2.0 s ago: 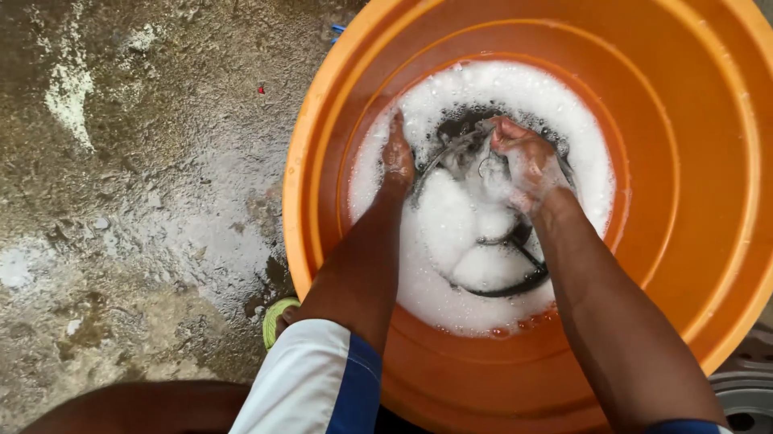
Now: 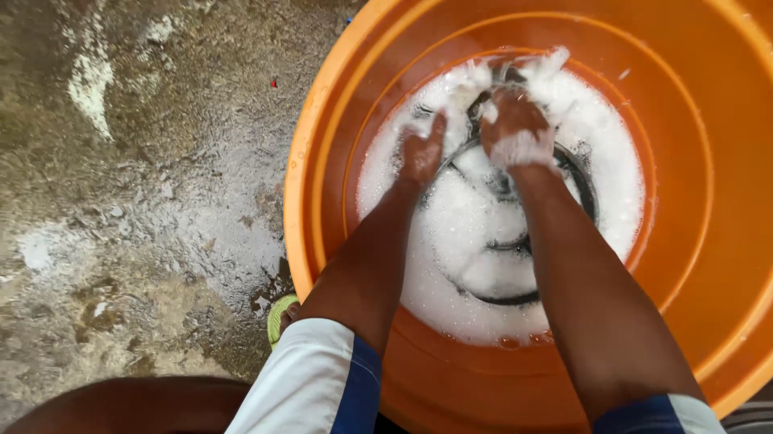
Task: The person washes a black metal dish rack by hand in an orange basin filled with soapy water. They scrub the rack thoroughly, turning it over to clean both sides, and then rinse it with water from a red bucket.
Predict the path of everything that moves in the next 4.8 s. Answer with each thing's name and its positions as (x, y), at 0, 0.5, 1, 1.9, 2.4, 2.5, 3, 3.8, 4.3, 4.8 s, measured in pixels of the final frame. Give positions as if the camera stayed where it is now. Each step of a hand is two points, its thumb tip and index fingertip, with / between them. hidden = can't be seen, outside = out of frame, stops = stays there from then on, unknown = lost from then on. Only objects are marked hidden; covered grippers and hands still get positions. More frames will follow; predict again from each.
round black spoked metal rack: (510, 219) (514, 219) (496, 211) (510, 219) (509, 206) (513, 196) (516, 197) (505, 205) stops
gray scrubbing cloth: (505, 82) (490, 89) (493, 111) hidden hidden hidden hidden (510, 74) (506, 83) (557, 118)
left hand: (435, 126)/(437, 122) (436, 144)/(428, 145) (437, 97)/(438, 94) (472, 128)/(463, 106) (454, 97)/(435, 89) (456, 96)/(437, 94) (488, 95)/(466, 63) (492, 100)/(503, 82) (499, 91)/(514, 67) (497, 175)/(520, 165)
right hand: (485, 122)/(501, 99) (481, 120)/(495, 77) (525, 125)/(545, 107) (505, 115)/(521, 103) (564, 98)/(577, 90) (586, 109)/(596, 109) (568, 153)/(610, 138) (568, 156)/(604, 155) (565, 160)/(599, 157) (557, 158)/(585, 173)

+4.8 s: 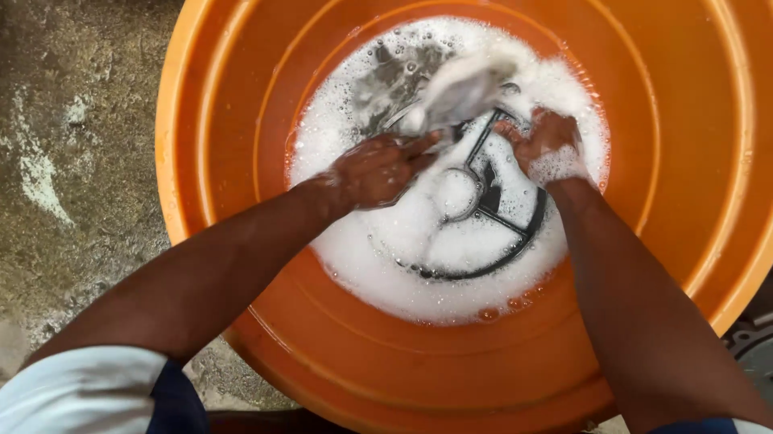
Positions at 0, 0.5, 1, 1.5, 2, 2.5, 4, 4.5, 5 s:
gray scrubbing cloth: (457, 96) (439, 105) (439, 106) (450, 106) (439, 109) (475, 112) hidden hidden hidden
left hand: (414, 172)/(439, 154) (417, 171)/(449, 145) (442, 167)/(457, 149) (441, 173)/(463, 162) (416, 166)/(421, 151) (477, 151)/(473, 131) (403, 179)/(408, 146) (417, 157)/(409, 175) (414, 153)/(419, 145)
right hand: (492, 128)/(533, 132) (495, 124)/(526, 125) (491, 131)/(523, 122) (498, 130)/(520, 122) (500, 124)/(523, 127) (501, 129)/(523, 130) (522, 113)/(528, 101) (484, 126)/(510, 78) (498, 124)/(512, 84)

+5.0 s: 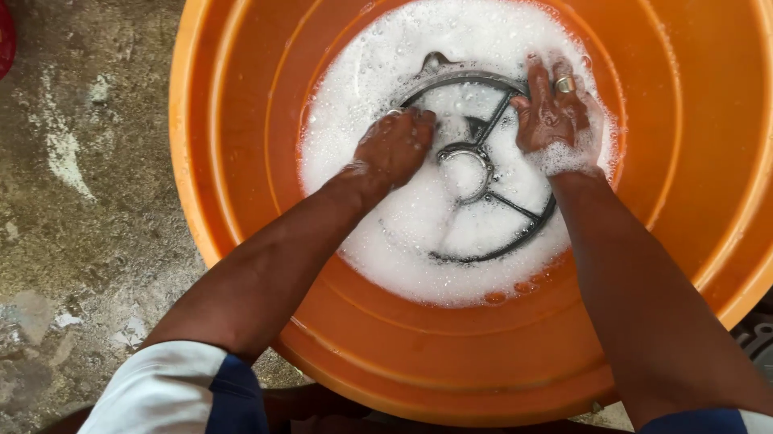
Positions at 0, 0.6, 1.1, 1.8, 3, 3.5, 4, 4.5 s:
gray scrubbing cloth: hidden (443, 128) (442, 135) (491, 133) (487, 139) (489, 129) (475, 124) (464, 135)
left hand: (424, 132)/(430, 123) (419, 156)/(448, 135) (443, 140)/(454, 131) (485, 145)/(493, 154) (462, 164)/(485, 164) (492, 171)/(491, 163) (478, 146)/(472, 142) (493, 168)/(510, 157)
right hand: (515, 98)/(532, 54) (516, 96)/(526, 56) (520, 97)/(533, 55) (512, 98)/(526, 60) (520, 95)/(538, 49) (523, 95)/(544, 50) (525, 100)/(540, 59) (532, 98)/(545, 55)

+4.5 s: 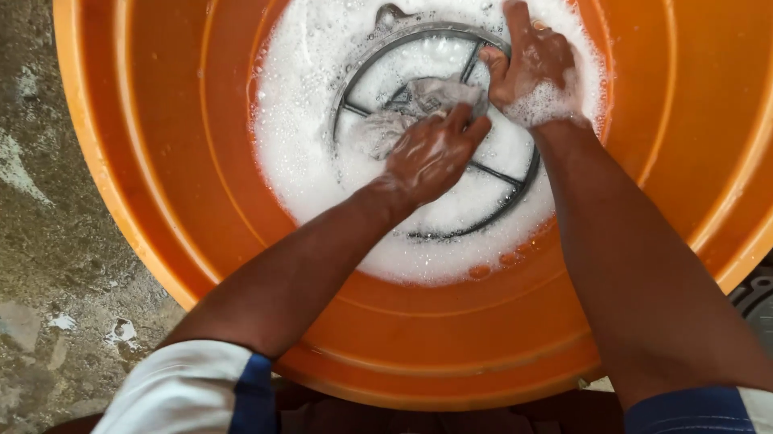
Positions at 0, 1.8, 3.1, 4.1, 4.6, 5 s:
round black spoked metal rack: (436, 133) (445, 162) (437, 119) (447, 121) (450, 114) (440, 113)
gray scrubbing cloth: (429, 104) (431, 125) (445, 106) (442, 116) (443, 113) (443, 101)
left hand: (463, 136)/(480, 122) (463, 156)/(468, 145) (462, 150)/(467, 126) (445, 150)/(430, 170) (452, 164)/(465, 142) (428, 153)/(440, 141)
right hand: (498, 53)/(507, 2) (484, 64)/(503, 29) (482, 30)/outside (485, 21)/outside (488, 12)/outside (486, 18)/outside

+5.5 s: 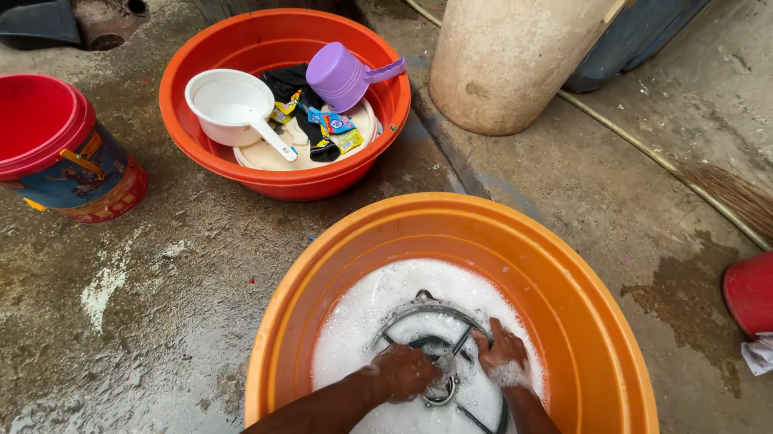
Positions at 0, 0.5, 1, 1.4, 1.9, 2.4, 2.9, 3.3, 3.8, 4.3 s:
gray scrubbing cloth: (444, 365) (444, 360) (445, 361) (446, 363) (447, 361) (448, 363) (452, 360) (425, 305) hidden hidden
left hand: (423, 389)/(432, 387) (422, 384)/(432, 384) (428, 393)/(431, 393) (430, 395)/(434, 399) (429, 392)/(430, 395) (427, 397)/(430, 402) (433, 368)/(457, 350) (420, 324)/(423, 304) (431, 354)/(429, 348) (431, 363)/(429, 357)
right hand: (479, 335)/(490, 324) (477, 327)/(490, 326) (480, 328)/(492, 323) (479, 327)/(492, 320) (480, 326)/(493, 318) (481, 328)/(494, 328) (488, 326)/(502, 323) (464, 333)/(475, 332) (456, 375)/(466, 373) (459, 386)/(465, 387)

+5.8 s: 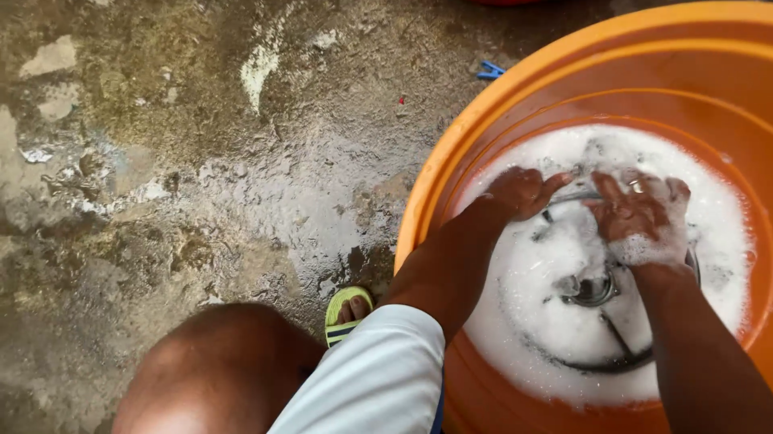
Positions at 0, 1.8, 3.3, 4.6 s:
left hand: (566, 176)/(531, 194) (544, 157)/(535, 179) (563, 182)/(524, 202) (566, 223)/(525, 201)
right hand: (582, 206)/(591, 178) (585, 202)/(606, 175) (581, 184)/(606, 170) (558, 188)/(568, 180)

